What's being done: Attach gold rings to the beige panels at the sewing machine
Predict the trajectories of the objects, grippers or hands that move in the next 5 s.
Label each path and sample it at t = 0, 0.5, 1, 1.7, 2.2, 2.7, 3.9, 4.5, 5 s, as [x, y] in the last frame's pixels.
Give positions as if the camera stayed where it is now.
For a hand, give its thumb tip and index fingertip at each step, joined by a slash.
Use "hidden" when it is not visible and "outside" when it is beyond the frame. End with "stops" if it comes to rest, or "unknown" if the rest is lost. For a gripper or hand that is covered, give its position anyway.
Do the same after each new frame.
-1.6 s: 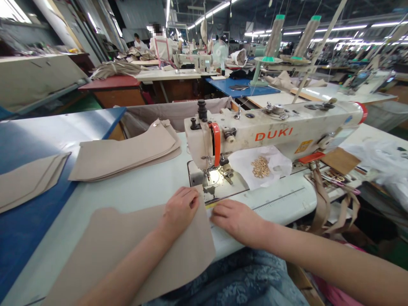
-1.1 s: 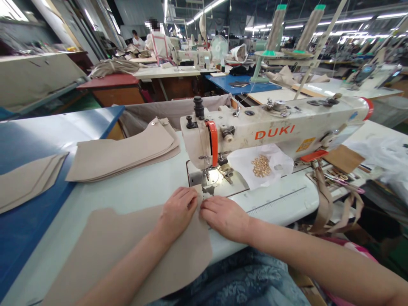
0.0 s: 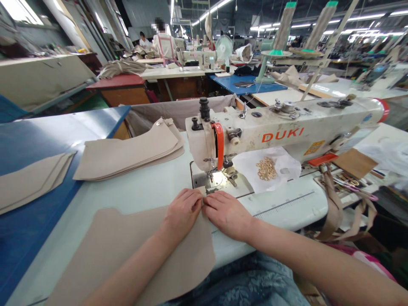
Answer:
beige fabric panel: [135, 251] [136, 251] [136, 247] [137, 247] [140, 245] [155, 219] [157, 217] [154, 224] [158, 217]
left hand: [202, 198]/[205, 204] [202, 199]/[205, 203] [200, 198]/[204, 203] [202, 198]/[205, 202] [204, 196]/[208, 198] [211, 181]/[214, 185] [210, 178]/[212, 182] [207, 187]/[213, 182] [205, 188]/[212, 183]
right hand: [205, 213]/[204, 211] [205, 213]/[205, 213] [206, 215]/[207, 217] [205, 213]/[204, 211] [207, 210]/[207, 208] [213, 194]/[214, 193] [213, 189]/[213, 190] [213, 198]/[214, 197] [212, 196]/[213, 197]

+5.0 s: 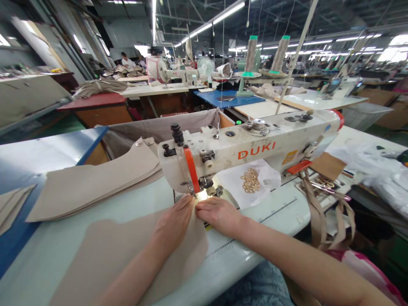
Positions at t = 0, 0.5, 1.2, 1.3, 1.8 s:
beige fabric panel: [134, 255] [134, 253] [106, 299] outside [62, 261]
left hand: [189, 211]/[197, 204] [191, 207]/[197, 202] [181, 229]/[189, 219] [175, 240]/[183, 225] outside/[44, 278]
right hand: [198, 218]/[199, 219] [198, 217]/[198, 216] [190, 243]/[190, 242] [186, 254]/[183, 252] [187, 251]/[176, 245]

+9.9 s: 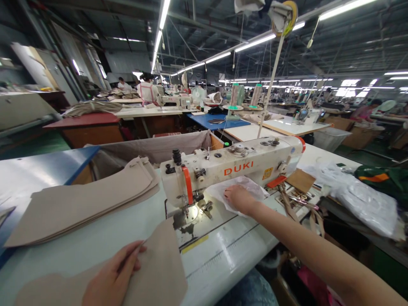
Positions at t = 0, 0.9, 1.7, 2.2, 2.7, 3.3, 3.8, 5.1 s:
beige fabric panel: [142, 276] [140, 277] outside stops
small gold ring: hidden hidden [201, 241] [175, 265] [171, 275] [165, 281] [165, 295] [166, 286]
small beige fabric strip: [139, 247] [139, 248] [157, 262] [164, 272] [166, 278] [162, 282] [160, 300] [159, 290]
left hand: [136, 254]/[140, 247] [136, 255]/[141, 248] [150, 269]/[160, 262] [159, 277]/[168, 273] [162, 282]/[168, 282] [159, 285]/[162, 286] [159, 301]/outside [167, 287]/[168, 281]
right hand: [227, 198]/[226, 200] [221, 198]/[221, 194] [198, 241]/[198, 241] [178, 266]/[170, 278] [170, 275]/[164, 276] [164, 283]/[167, 273] [165, 299]/[169, 297] [162, 290]/[172, 281]

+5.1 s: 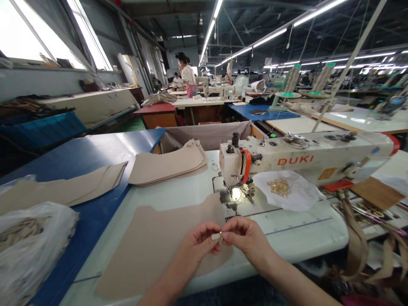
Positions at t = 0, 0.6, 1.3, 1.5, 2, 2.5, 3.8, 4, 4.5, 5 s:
beige fabric panel: [164, 243] [164, 243] [164, 243] [164, 243] [164, 243] [164, 243] [171, 246] [171, 245] stops
small gold ring: [221, 235] [218, 244] [226, 236] [226, 236] [226, 238] [225, 241] [223, 204] [224, 203] hidden hidden
small beige fabric strip: [216, 236] [216, 245] [223, 234] [223, 236] [223, 239] [223, 241] [222, 202] [222, 201] hidden hidden
left hand: [223, 236]/[221, 234] [215, 246]/[215, 246] [225, 241]/[224, 234] [225, 240]/[225, 237] [225, 239]/[225, 240] [222, 244]/[223, 244] [222, 208]/[225, 213] stops
right hand: [220, 236]/[224, 235] [221, 253]/[222, 249] [228, 240]/[229, 245] [228, 238]/[227, 245] [228, 238]/[224, 243] [229, 240]/[228, 249] [225, 208]/[227, 215] [226, 207]/[227, 213] [229, 213]/[228, 214] [239, 232]/[236, 230]

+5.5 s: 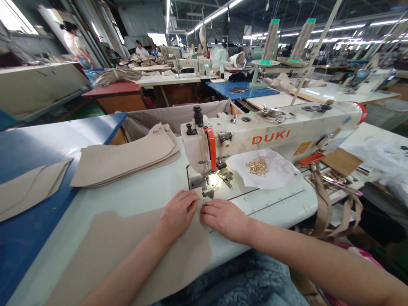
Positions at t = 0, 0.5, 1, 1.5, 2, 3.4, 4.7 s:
beige fabric panel: [133, 252] [133, 250] [135, 248] [136, 249] [131, 252] [156, 219] [152, 221]
left hand: [197, 200]/[200, 203] [198, 199]/[202, 203] [199, 198]/[202, 202] [199, 198]/[202, 202] [198, 201]/[202, 202] [204, 181]/[208, 183] [203, 188]/[208, 183]
right hand: [203, 221]/[203, 221] [203, 223]/[203, 222] [203, 223]/[203, 223] [203, 219]/[203, 218] [202, 212]/[202, 211] [210, 191]/[209, 193] [209, 194]/[209, 195]

